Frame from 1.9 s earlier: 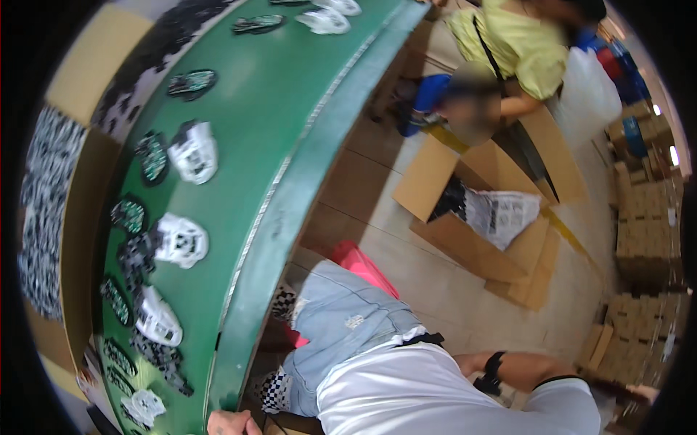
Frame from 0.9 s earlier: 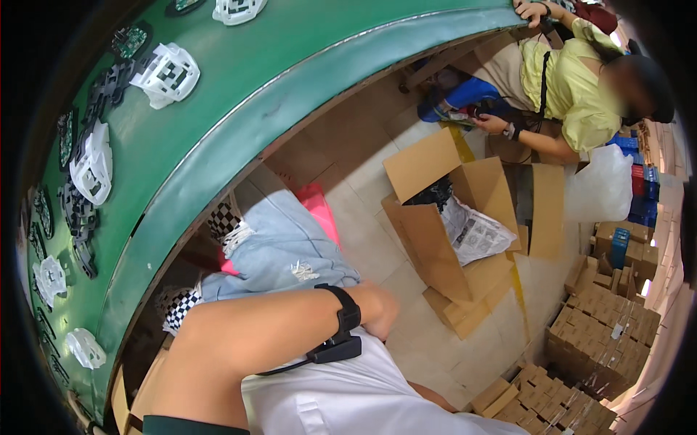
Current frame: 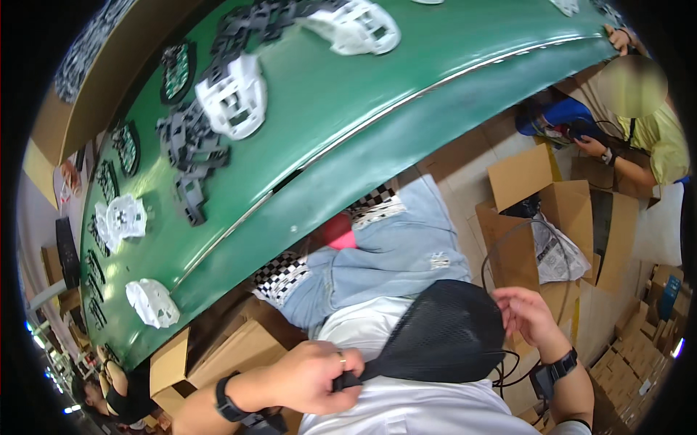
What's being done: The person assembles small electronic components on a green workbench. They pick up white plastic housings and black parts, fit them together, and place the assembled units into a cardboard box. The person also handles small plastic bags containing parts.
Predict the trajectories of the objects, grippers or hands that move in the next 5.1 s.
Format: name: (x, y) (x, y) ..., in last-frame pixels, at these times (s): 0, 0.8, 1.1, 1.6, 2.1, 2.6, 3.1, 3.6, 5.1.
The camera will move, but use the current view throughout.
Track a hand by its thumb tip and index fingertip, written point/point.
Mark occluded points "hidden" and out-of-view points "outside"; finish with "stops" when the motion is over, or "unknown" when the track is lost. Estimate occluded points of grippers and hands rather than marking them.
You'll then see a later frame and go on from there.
white mouse housing: (153, 302) (153, 302) (153, 302) (153, 302) (153, 302) (153, 302) (124, 234) (127, 233) (108, 220)
white housing with black insert: (232, 95) (232, 95) (232, 95) (232, 95) (232, 95) (232, 95) (232, 95) (165, 115) outside
pile of black plastic parts: (192, 152) (192, 152) (192, 152) (192, 152) (192, 152) (170, 127) (137, 223) (116, 201) (116, 201)
left hand: (356, 390)/(347, 378) (437, 336)/(434, 324) (472, 311)/(476, 301) (481, 344)/(498, 326) outside (174, 215)/(128, 177) (149, 236)/(135, 231) (148, 236)/(136, 232) (127, 219)/(101, 205)
right hand: (505, 309)/(493, 298) (492, 279)/(476, 270) (489, 279)/(483, 276) (330, 74)/(298, 53) outside (197, 171)/(180, 128) (169, 240)/(152, 202) (207, 112)/(175, 87) (172, 167)/(164, 120)

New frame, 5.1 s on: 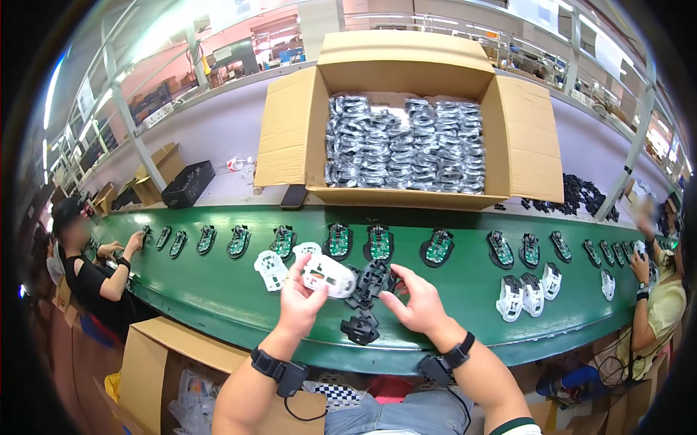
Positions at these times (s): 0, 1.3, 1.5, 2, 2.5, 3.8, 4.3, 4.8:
white mouse housing: (329, 276) (374, 323) (375, 326) (377, 332) (366, 325) (488, 289) stops
white mouse housing: (306, 253) (306, 253) (306, 253) (306, 253) (306, 253) (306, 253) (325, 254) (319, 269)
pile of black plastic parts: (365, 299) (365, 299) (365, 299) (365, 299) (365, 299) (357, 296) (354, 288) (363, 279)
black plastic insert: (383, 283) (390, 325) (398, 328) (401, 326) (384, 332) (480, 278) stops
left hand: (328, 286)/(312, 253) (387, 336)/(368, 288) (379, 338)/(375, 300) (384, 349)/(379, 316) (364, 331)/(360, 310) (396, 434)/(403, 422) (333, 285)/(333, 264) (324, 268)/(321, 252)
right hand: (381, 298)/(391, 270) (367, 343)/(367, 304) (369, 343)/(378, 309) (374, 348)/(373, 319) (371, 338)/(369, 304) (381, 342)/(371, 294) (379, 349)/(367, 305) (374, 331)/(360, 308)

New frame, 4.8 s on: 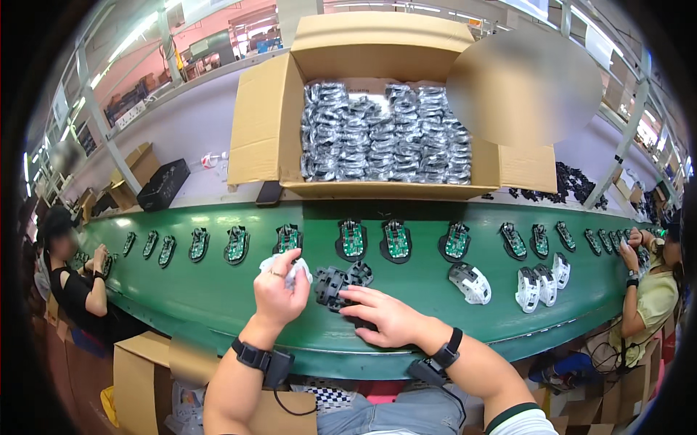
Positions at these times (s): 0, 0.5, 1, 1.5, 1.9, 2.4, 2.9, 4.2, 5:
white mouse housing: (297, 273) (332, 297) (317, 282) (350, 312) (341, 312) (349, 319) (341, 313) (457, 284) (457, 284)
pile of black plastic parts: (343, 288) (355, 278) (355, 278) (355, 278) (355, 278) (355, 278) (355, 278) (334, 291) (336, 304)
black plastic insert: hidden (372, 295) (395, 291) (371, 294) (357, 309) (362, 312) (352, 313) (458, 266) (458, 266)
left hand: (303, 269)/(299, 252) (338, 307)/(329, 286) (328, 295)/(312, 263) (354, 312)/(350, 287) (362, 320)/(348, 286) (368, 334)/(344, 280) (342, 315)/(344, 302) (354, 360)/(360, 308) (382, 383)/(413, 345)
right hand: (360, 331)/(344, 309) (366, 314)/(362, 284) (389, 299)/(391, 274) (376, 312)/(372, 275) (376, 327)/(356, 280) (355, 336)/(354, 305) (362, 316)/(357, 298) (355, 320)/(350, 288) (351, 320)/(348, 278)

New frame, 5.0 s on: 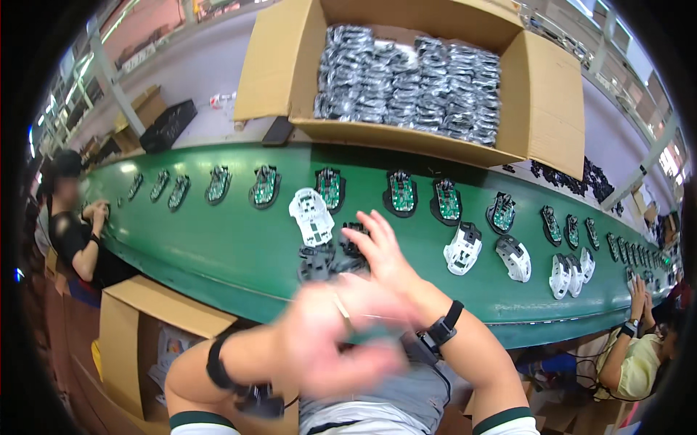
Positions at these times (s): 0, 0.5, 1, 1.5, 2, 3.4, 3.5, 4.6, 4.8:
white mouse housing: (311, 216) (281, 195) (269, 205) (293, 212) (335, 251) (377, 235) (378, 235) (478, 250) (478, 250)
pile of black plastic parts: (335, 257) (337, 276) (337, 276) (337, 276) (337, 276) (337, 276) (337, 276) (319, 281) (322, 276)
black plastic insert: hidden (369, 267) (400, 239) (396, 232) (361, 245) (402, 234) (404, 234) (473, 233) (473, 233)
left hand: (377, 358)/(421, 318) (300, 239)/(286, 201) (276, 218)/(264, 207) (308, 225)/(296, 195) (358, 270)/(347, 231) (362, 242)/(348, 248) (363, 242)/(347, 249) (172, 230)/(179, 244) (147, 318)/(157, 333)
right hand: (349, 277)/(352, 229) (386, 283)/(372, 263) (388, 250)/(405, 229) (381, 254)/(400, 216) (350, 280)/(363, 234) (386, 254)/(382, 247) (386, 253)/(383, 249) (358, 293)/(348, 251) (367, 282)/(359, 249)

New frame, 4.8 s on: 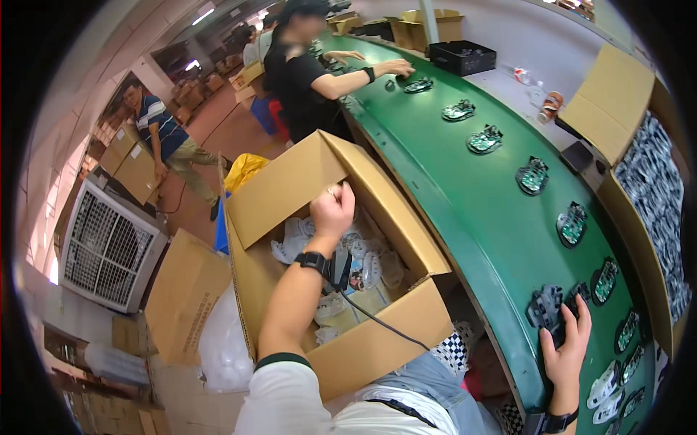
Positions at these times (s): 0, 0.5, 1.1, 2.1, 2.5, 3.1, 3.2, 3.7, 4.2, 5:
pile of black plastic parts: (553, 308) (554, 303) (559, 307) (558, 306) (561, 305) (565, 315) (561, 307) (557, 313) (562, 314) (564, 327)
bunch of white mouse housings: hidden hidden hidden (342, 206) (378, 125) (453, 133) (433, 127) (475, 156) stops
left hand: (351, 185)/(345, 205) (408, 278)/(394, 249) (384, 273)/(372, 255) (364, 209)/(342, 201) (400, 144)/(376, 120) (443, 106)/(434, 117) (445, 106)/(430, 110) (341, 188)/(338, 192) (352, 316)/(334, 290) (386, 213)/(381, 210)
right hand: (548, 335)/(567, 308) (553, 338)/(570, 312) (552, 333)/(568, 311) (547, 326)/(564, 308) (545, 325)/(562, 307) (542, 315)/(558, 301) (543, 314)/(558, 300) (555, 330)/(567, 306) (569, 328)/(574, 311) (555, 315)/(558, 310)

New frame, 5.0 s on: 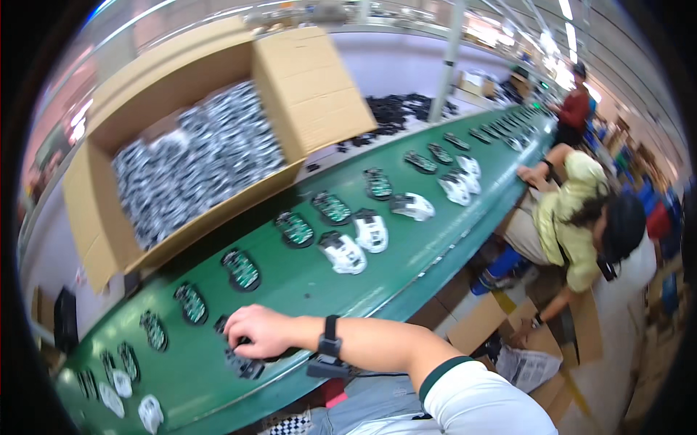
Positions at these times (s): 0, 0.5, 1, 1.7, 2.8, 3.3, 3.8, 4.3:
pile of black plastic parts: (243, 356) hidden hidden (257, 346) (286, 323) (279, 350) (276, 347) (244, 342)
bunch of white mouse housings: hidden hidden hidden (115, 412) (132, 414) stops
left hand: outside (159, 406)/(153, 402) (131, 411)/(124, 403) (104, 405)/(113, 407) outside outside outside (214, 430)/(201, 409)
right hand: (242, 351)/(240, 345) (226, 354)/(224, 351) (231, 352)/(230, 348) (253, 342)/(248, 333) (262, 307)/(260, 305) (246, 334)/(245, 324) (250, 346)/(236, 320) (268, 382)/(234, 343)

